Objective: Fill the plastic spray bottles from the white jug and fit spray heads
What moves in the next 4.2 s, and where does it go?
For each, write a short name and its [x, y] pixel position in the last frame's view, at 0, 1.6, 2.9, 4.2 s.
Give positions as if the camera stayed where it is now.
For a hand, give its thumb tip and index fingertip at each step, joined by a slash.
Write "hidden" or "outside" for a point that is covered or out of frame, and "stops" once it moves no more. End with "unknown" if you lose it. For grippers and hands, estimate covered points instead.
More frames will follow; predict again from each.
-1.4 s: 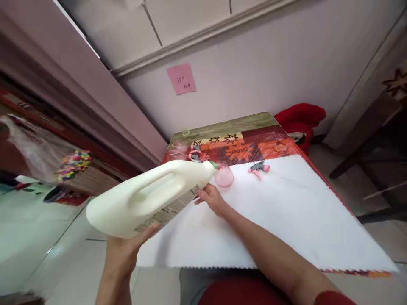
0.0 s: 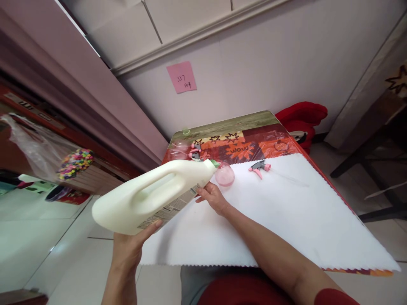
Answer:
pink plastic bottle: [225, 175] [225, 175] [224, 185] [220, 196]
pink and grey spray head: [259, 167] [259, 167] [311, 118] [229, 160]
right hand: [196, 190]/[193, 186] [226, 182]/[226, 177] [291, 136]/[293, 132] [218, 169]/[225, 164]

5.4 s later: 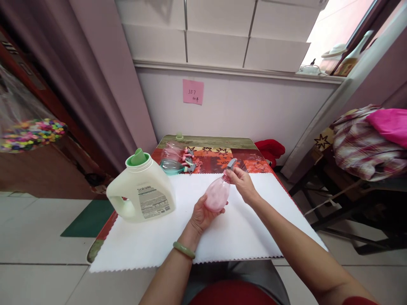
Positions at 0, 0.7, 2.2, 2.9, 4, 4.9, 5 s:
left hand: [208, 193]/[219, 189] [202, 188]/[224, 194] [209, 192]/[219, 191] [225, 205]/[210, 189] [224, 205]/[217, 189] [220, 202]/[219, 191] [216, 199]/[221, 193]

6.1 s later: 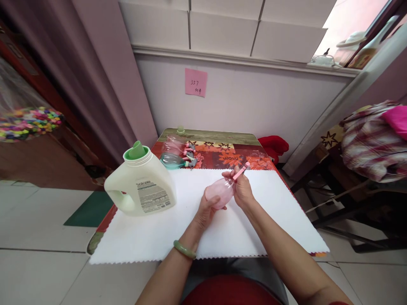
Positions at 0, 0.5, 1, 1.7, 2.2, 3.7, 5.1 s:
pink plastic bottle: [219, 193] [218, 196] [220, 192] [218, 190] [220, 196] [218, 187] [262, 154]
pink and grey spray head: [240, 172] [239, 175] [241, 174] [236, 166] [239, 167] [236, 162] [269, 138]
left hand: [220, 197]/[218, 186] [204, 184]/[228, 201] [227, 203]/[210, 185] [227, 205]/[209, 187] [218, 199]/[225, 193] [228, 204]/[206, 184] [226, 202]/[221, 193]
right hand: [234, 165]/[232, 176] [234, 173]/[229, 181] [236, 168]/[232, 178] [233, 173]/[230, 172] [230, 173]/[227, 172] [213, 193]/[226, 181] [263, 153]/[271, 152]

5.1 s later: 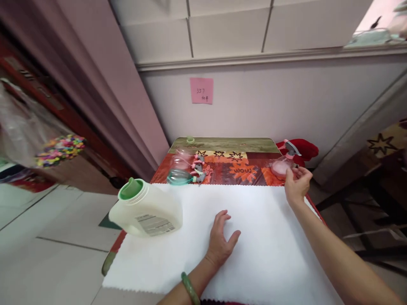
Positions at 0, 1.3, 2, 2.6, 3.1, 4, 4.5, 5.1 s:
green plastic bottle: [179, 178] [217, 191] [225, 208] [240, 220] [242, 213] [206, 205] [229, 188] [231, 191]
green and grey spray head: [200, 177] [243, 181] [250, 182] [269, 191] [270, 188] [292, 185] [272, 198] [274, 200]
left hand: [237, 232]/[231, 219] [222, 219]/[204, 204] [227, 215]/[214, 199] [241, 232]/[232, 212] [240, 224]/[226, 200] [199, 207]/[206, 204] [237, 198]/[222, 180] [234, 216]/[222, 193]
right hand: [283, 168]/[294, 166] [235, 190]/[232, 183] [246, 189]/[241, 191] [266, 192]/[256, 200] [262, 186]/[253, 191] [289, 181]/[292, 191] [279, 199]/[282, 201] [274, 213]/[278, 199]

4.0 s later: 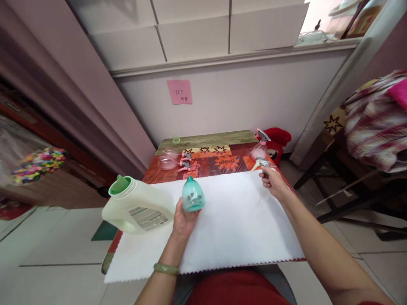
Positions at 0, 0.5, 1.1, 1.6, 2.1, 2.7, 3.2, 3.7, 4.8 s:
white plastic jug: [139, 208] [139, 208] [139, 208] [139, 208] [154, 203] [172, 197] [169, 197] [163, 199] [157, 199]
green plastic bottle: [193, 195] [213, 177] [216, 181] stops
green and grey spray head: [263, 166] [251, 181] stops
left hand: [185, 196]/[193, 194] [220, 185]/[206, 172] [218, 200]/[205, 182] [139, 232]/[101, 236] unknown
right hand: [259, 163]/[263, 171] [256, 180]/[259, 182] [248, 190]/[251, 179] [191, 209]/[191, 206] [182, 209]/[184, 200] [183, 205]/[188, 186] [185, 201]/[189, 186] [185, 202]/[186, 188] [192, 190]/[194, 180]

